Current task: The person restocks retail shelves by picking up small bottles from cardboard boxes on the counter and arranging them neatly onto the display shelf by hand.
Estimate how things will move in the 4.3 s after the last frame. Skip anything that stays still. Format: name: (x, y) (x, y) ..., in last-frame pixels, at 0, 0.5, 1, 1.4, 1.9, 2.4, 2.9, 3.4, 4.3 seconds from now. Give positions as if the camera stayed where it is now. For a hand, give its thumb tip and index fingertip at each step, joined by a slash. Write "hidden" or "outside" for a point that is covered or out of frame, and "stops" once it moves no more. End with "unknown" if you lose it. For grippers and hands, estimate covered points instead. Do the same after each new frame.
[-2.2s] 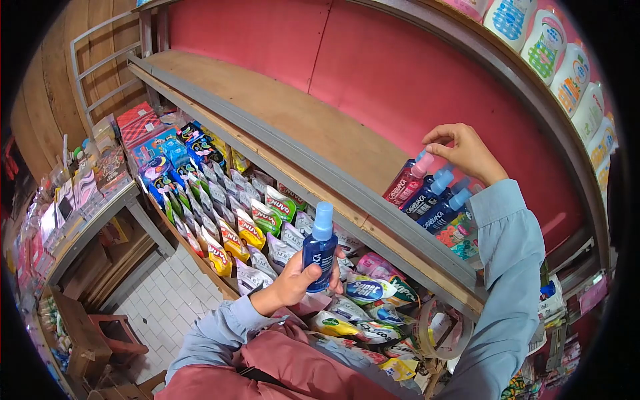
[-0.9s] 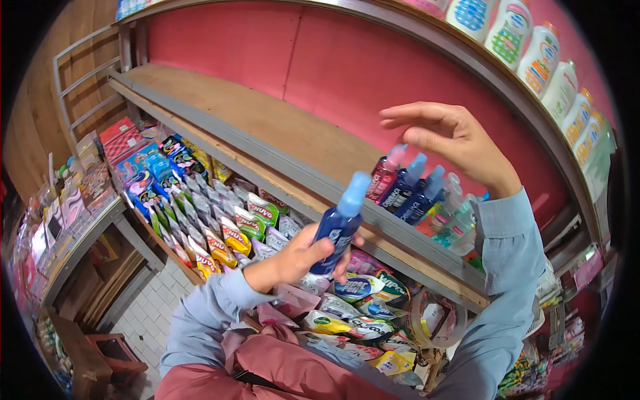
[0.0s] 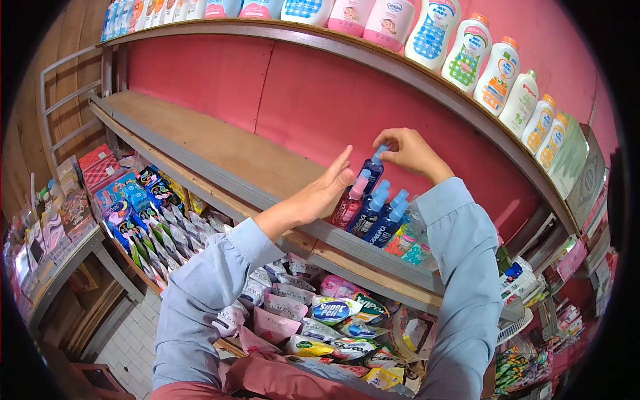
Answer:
dark blue spray bottle with light blue cap: (371, 172) (362, 179) (362, 179) (363, 178) (360, 185) stops
left hand: (347, 171)/(348, 147) (341, 172)/(348, 150) (340, 174)/(348, 151) (340, 172)/(348, 150) (265, 301)/(299, 260) (163, 392)/outside unknown
right hand: (382, 155)/(378, 145) (373, 169)/(367, 163) (372, 174)/(364, 167) (374, 174)/(364, 162) (431, 270)/(440, 244) outside unknown

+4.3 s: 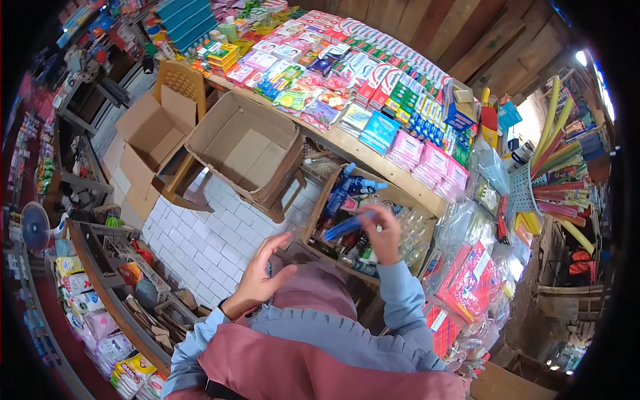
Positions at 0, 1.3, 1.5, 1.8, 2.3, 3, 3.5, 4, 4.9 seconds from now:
dark blue spray bottle with light blue cap: (347, 226) (168, 269) (125, 289) (90, 318) (77, 346) (51, 334) (62, 349) (66, 354) (60, 350)
dark blue spray bottle with light blue cap: hidden (240, 190) (132, 245) (88, 293) (62, 326) hidden hidden hidden hidden
left hand: (293, 267)/(290, 238) (178, 270)/(172, 254) (133, 290)/(126, 274) (93, 316)/(88, 307) (75, 340)/(73, 338) (48, 331)/(51, 332) (61, 354)/(63, 351) (65, 360)/(68, 356) (58, 355)/(61, 352)
right hand: (361, 217)/(364, 206) (233, 189)/(239, 166) (120, 246)/(119, 225) (79, 294)/(75, 278) (51, 317)/(49, 317) unknown

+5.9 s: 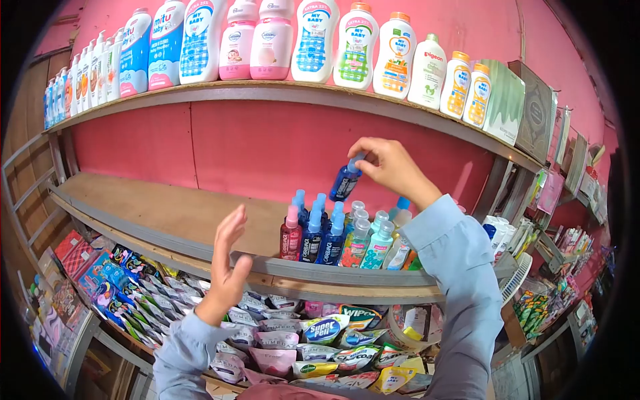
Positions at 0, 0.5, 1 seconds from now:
dark blue spray bottle with light blue cap: (346, 180) (334, 204) (334, 205)
left hand: (248, 258)/(240, 213) (229, 312)/(221, 272) (237, 317)/(230, 281)
right hand: (360, 164)/(354, 156) (339, 197)/(333, 190) (339, 203)/(329, 195)

